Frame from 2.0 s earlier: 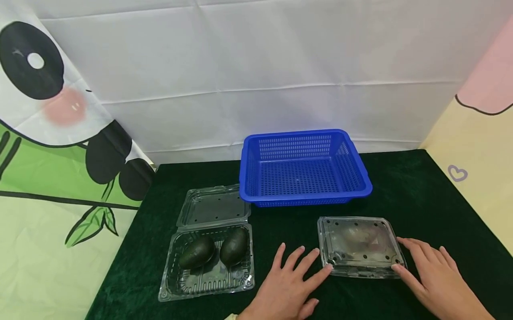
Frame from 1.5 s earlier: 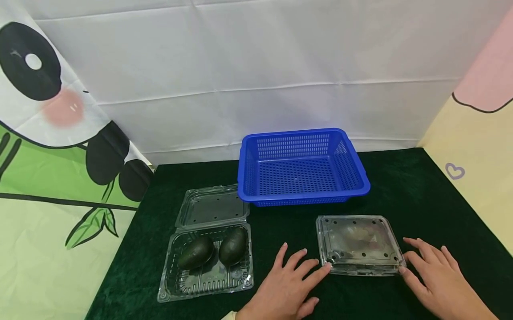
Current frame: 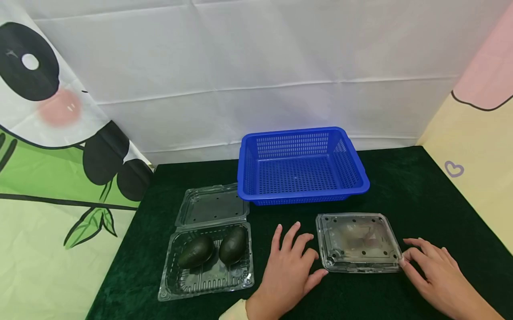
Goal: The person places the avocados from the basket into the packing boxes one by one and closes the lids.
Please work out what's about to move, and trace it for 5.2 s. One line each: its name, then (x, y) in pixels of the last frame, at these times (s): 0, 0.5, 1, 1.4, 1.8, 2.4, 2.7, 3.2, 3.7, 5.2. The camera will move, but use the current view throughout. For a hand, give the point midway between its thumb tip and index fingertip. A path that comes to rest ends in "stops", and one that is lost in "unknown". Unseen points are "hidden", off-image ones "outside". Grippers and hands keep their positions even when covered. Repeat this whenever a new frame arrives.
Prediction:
left hand: (312, 264) (317, 265) (319, 264) (321, 267) (320, 267) (320, 267) (320, 267) (320, 265) (320, 266) (298, 249)
right hand: (389, 261) (390, 261) (389, 260) (389, 261) (389, 261) (388, 262) (388, 262) (389, 262) (390, 259) (311, 249)

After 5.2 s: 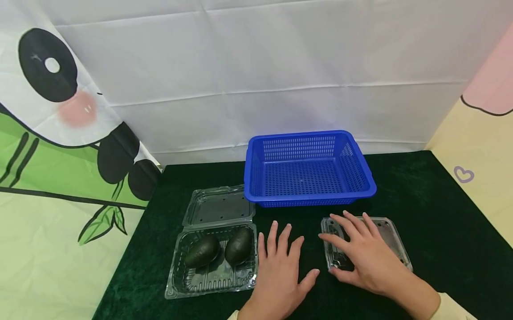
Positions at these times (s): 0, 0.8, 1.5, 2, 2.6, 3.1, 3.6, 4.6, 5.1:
left hand: (303, 252) (228, 229) (178, 214) (179, 220) (177, 221) (169, 228) (162, 230) (159, 233) (154, 229)
right hand: (317, 251) (300, 250) (291, 251) (293, 251) (293, 252) (294, 252) (293, 252) (290, 253) (289, 253)

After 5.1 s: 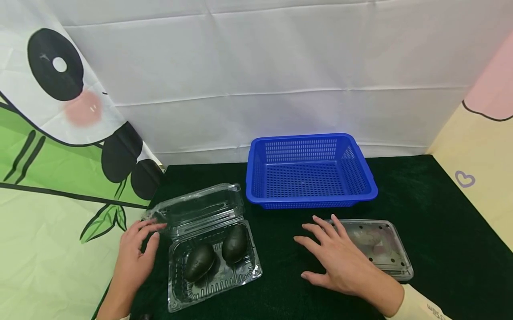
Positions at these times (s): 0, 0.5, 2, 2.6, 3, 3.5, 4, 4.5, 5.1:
clear plastic clamshell box with green avocados: (210, 251) (212, 261) (212, 261) (211, 261) (212, 261) (219, 251) stops
left hand: (155, 228) (158, 236) (167, 284) (165, 300) (169, 298) (177, 283) stops
right hand: (290, 255) (285, 255) (255, 261) (250, 262) (250, 262) (257, 257) stops

